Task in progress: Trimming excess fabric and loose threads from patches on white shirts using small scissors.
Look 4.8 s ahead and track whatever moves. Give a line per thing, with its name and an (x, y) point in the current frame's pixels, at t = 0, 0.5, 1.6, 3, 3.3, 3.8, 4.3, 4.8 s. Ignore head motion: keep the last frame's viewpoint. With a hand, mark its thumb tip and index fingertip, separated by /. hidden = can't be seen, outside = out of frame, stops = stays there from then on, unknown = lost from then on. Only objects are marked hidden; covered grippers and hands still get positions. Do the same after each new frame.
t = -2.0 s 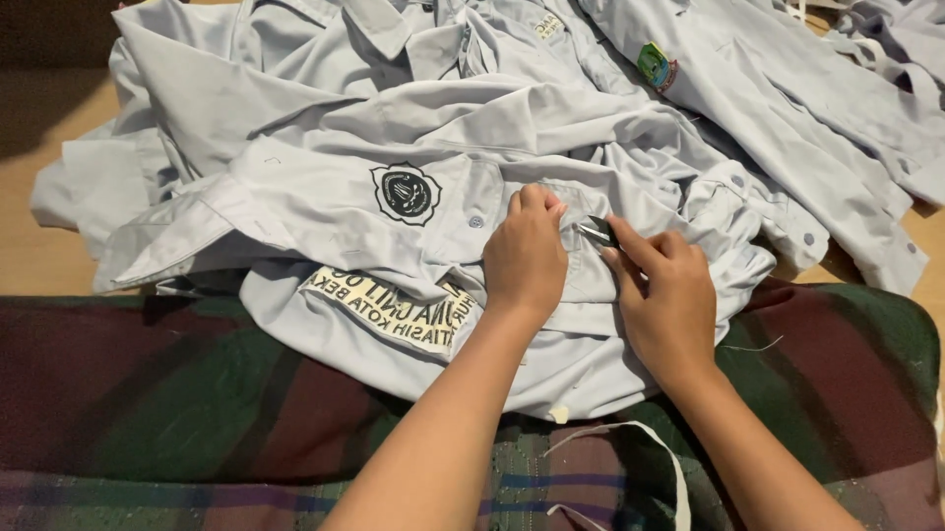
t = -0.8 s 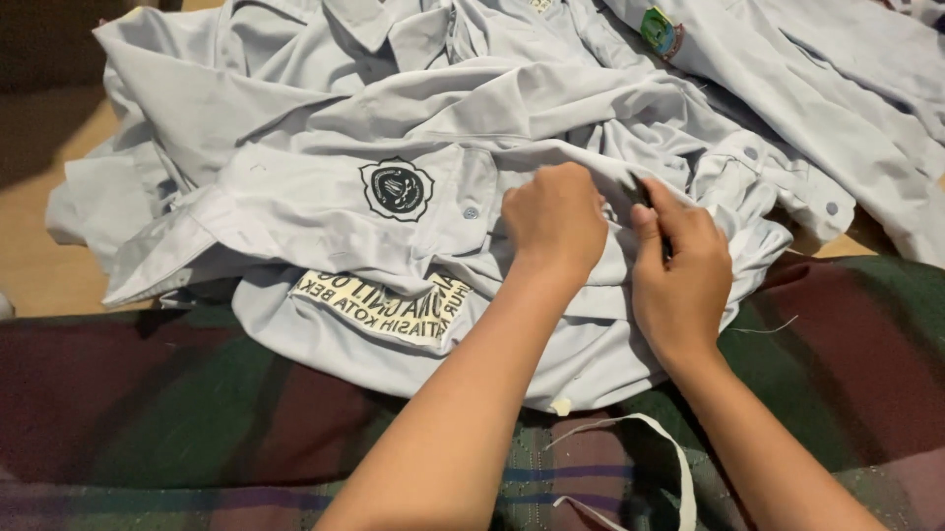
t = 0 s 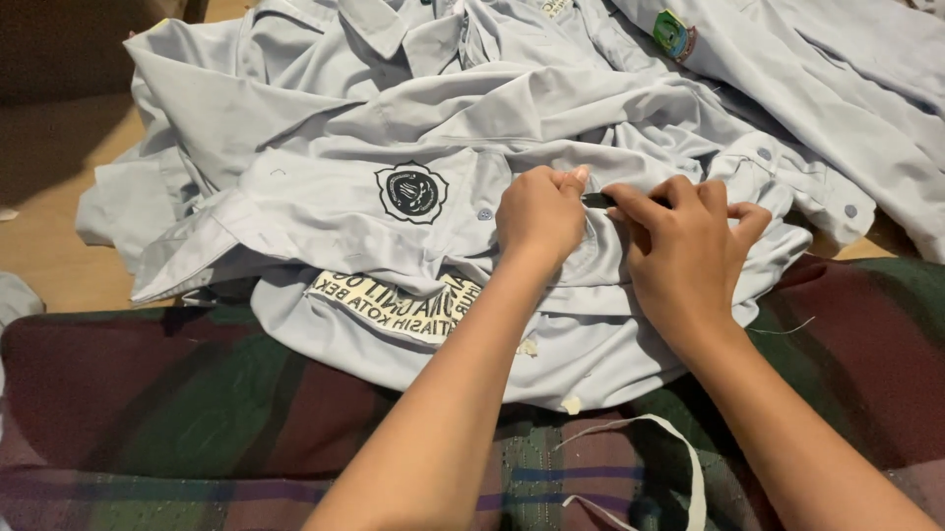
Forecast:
small black thread snips: (605, 202) (601, 203) (632, 200) (632, 203) (632, 203) (626, 205) (628, 219) (632, 221)
left hand: (574, 174)/(571, 197) (563, 171)/(573, 200) (600, 281)/(598, 185) (562, 229)/(553, 214) (581, 232)/(579, 235) (580, 232)/(583, 214) (514, 182)/(532, 193) (581, 229)/(581, 224)
right hand: (624, 207)/(609, 197) (622, 211)/(607, 194) (634, 191)/(635, 223) (617, 220)/(628, 188) (620, 221)/(630, 187) (618, 225)/(625, 190) (628, 237)/(633, 208) (631, 237)/(635, 208)

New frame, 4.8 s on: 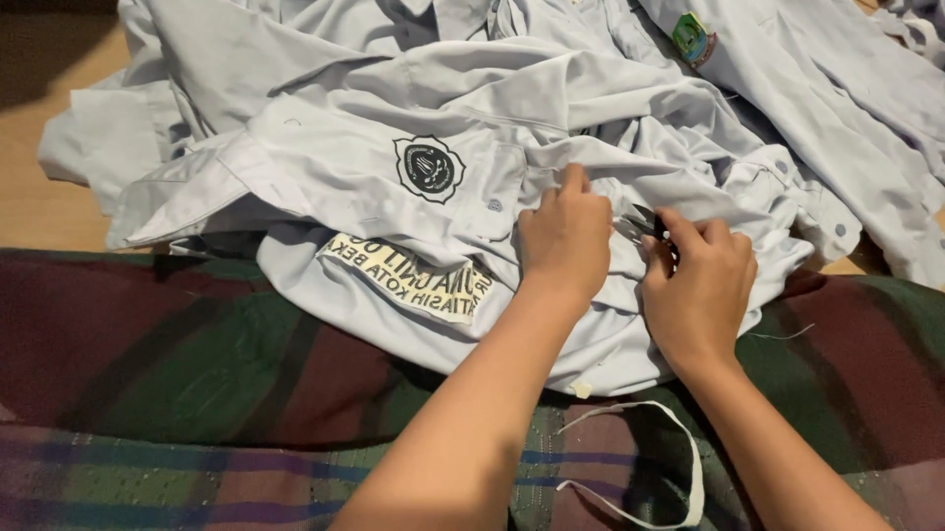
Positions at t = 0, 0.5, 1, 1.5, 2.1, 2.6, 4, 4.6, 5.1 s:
small black thread snips: (653, 227) (665, 223) (660, 227) (639, 254) (655, 242) (640, 256) (664, 243) (601, 237) (626, 171)
white shirt with black emblem: (496, 214) (498, 213) (485, 210) (515, 217) (498, 219) (520, 214) (500, 225) (505, 224) (514, 202)
left hand: (601, 229)/(601, 224) (605, 205)/(592, 204) (576, 198)/(555, 166) (537, 169)/(527, 165) (615, 289)/(606, 281) (471, 166)/(479, 185) (518, 313)/(482, 218) (512, 317)/(515, 263) (503, 245)/(482, 165)
right hand: (649, 243)/(658, 215) (648, 236)/(668, 211) (650, 236)/(668, 214) (629, 261)/(620, 242) (652, 253)/(640, 232) (643, 270)/(627, 243) (634, 251)/(671, 217) (580, 232)/(566, 219) (571, 183)/(586, 156)

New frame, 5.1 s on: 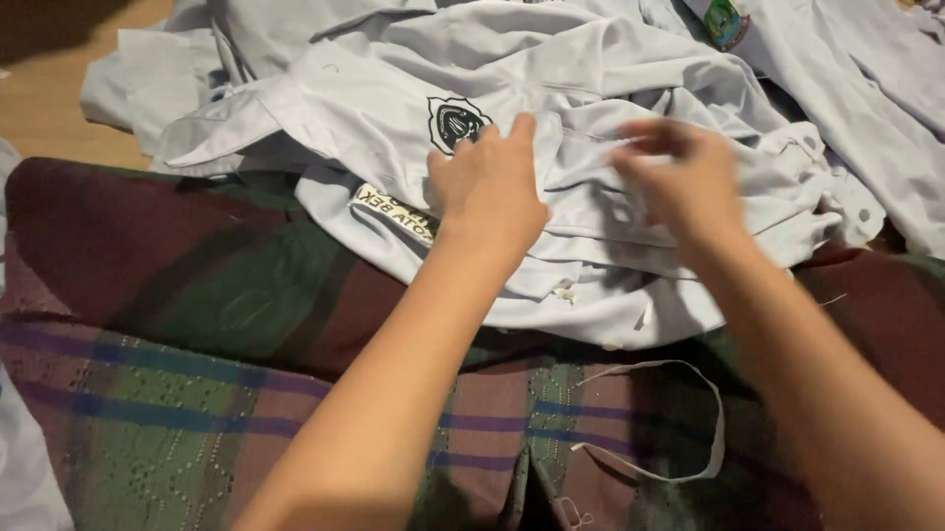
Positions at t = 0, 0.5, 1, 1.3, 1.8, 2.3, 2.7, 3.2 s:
small black thread snips: (660, 145) (658, 153) (681, 154) (593, 112) (685, 125) (613, 125) (636, 96) (629, 101)
left hand: (535, 211)/(522, 133) (538, 213)/(517, 177) (489, 142)/(488, 157) (489, 146)/(489, 159) (490, 150)/(494, 167) (498, 153)/(493, 168) stops
right hand: (606, 155)/(622, 130) (625, 152)/(613, 166) (623, 150)/(638, 116) (554, 133)/(569, 123) (661, 102)/(641, 121) (571, 134)/(577, 131) (603, 96)/(605, 111) (580, 114)/(584, 102)

